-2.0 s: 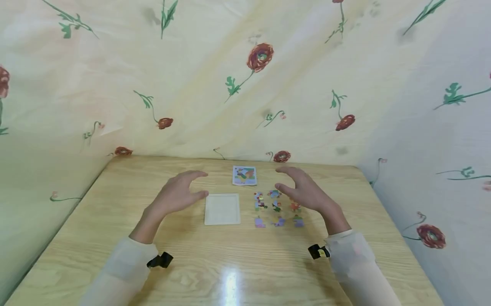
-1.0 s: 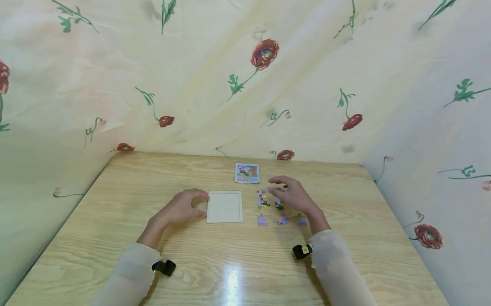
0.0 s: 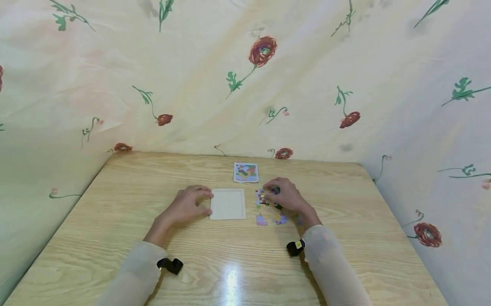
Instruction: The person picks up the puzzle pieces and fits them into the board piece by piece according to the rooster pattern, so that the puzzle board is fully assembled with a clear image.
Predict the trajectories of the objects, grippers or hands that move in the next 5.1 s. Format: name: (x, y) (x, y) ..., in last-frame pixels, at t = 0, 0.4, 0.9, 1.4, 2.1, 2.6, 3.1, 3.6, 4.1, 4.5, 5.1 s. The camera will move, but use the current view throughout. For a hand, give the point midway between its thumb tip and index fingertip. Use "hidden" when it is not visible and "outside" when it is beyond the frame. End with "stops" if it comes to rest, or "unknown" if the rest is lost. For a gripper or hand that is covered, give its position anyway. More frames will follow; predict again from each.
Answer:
puzzle piece with red sun and rooster head: (260, 194) (261, 193) (260, 192) (248, 189) (230, 191) (221, 193) stops
right hand: (271, 192) (271, 193) (270, 192) (259, 191) (241, 192) (233, 193) (231, 192) (231, 192) (231, 193) (231, 193) (240, 189)

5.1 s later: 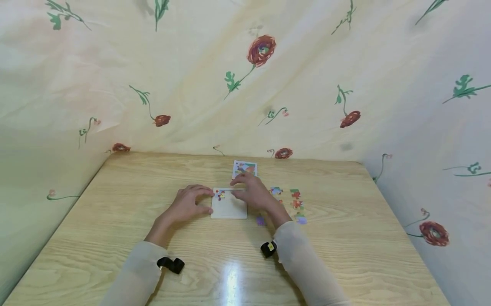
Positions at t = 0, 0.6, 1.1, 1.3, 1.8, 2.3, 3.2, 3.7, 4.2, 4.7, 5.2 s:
blue sky puzzle piece: (276, 191) (276, 191) (276, 191) (276, 191) (275, 190) (275, 190) (260, 188) (245, 190) (234, 191) (229, 193) (229, 193)
right hand: (239, 190) (273, 186) (286, 188) (287, 189) (286, 190) (286, 191) (269, 190) (255, 191) (243, 193) (239, 194) (239, 195)

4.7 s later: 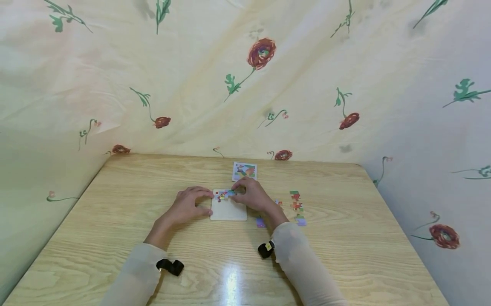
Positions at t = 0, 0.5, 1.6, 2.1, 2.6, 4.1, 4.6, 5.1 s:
right hand: (239, 196) (239, 196) (237, 196) (236, 197) (236, 197) (298, 188) (309, 191) (307, 193)

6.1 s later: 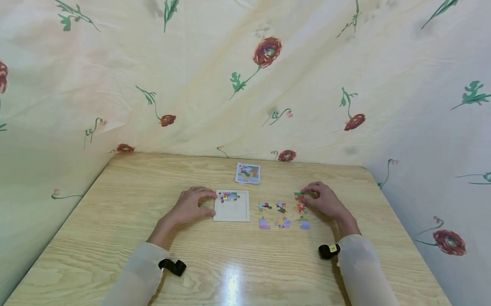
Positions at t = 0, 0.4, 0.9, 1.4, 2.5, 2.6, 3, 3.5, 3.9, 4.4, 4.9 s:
green and red puzzle piece: (299, 196) (298, 193) (283, 190) (269, 190) (242, 196) stops
right hand: (310, 196) (309, 194) (293, 191) (280, 190) (254, 196) (253, 196) (252, 197) (251, 198) (251, 198) (250, 198) (256, 197)

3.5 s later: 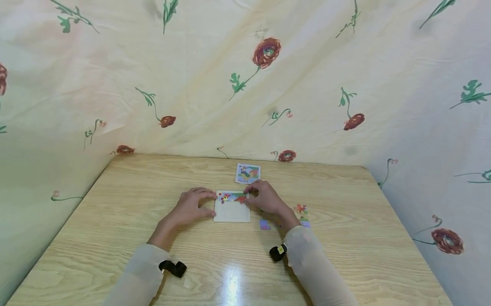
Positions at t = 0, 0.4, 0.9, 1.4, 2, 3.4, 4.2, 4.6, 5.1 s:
puzzle piece with dark rooster breast: (265, 207) (265, 207) (265, 207) (265, 207) (265, 207) (264, 209) (245, 203) (234, 203) (225, 201)
right hand: (251, 198) (251, 198) (250, 198) (256, 197) (275, 201) (274, 211) (255, 206) (245, 205) (235, 202)

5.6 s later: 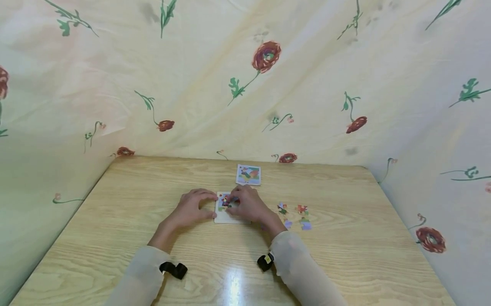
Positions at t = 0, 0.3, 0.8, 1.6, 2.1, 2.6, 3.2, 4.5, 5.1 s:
right hand: (234, 207) (233, 208) (229, 210) (230, 213) (230, 213) (230, 213) (229, 213) (279, 211) (296, 218)

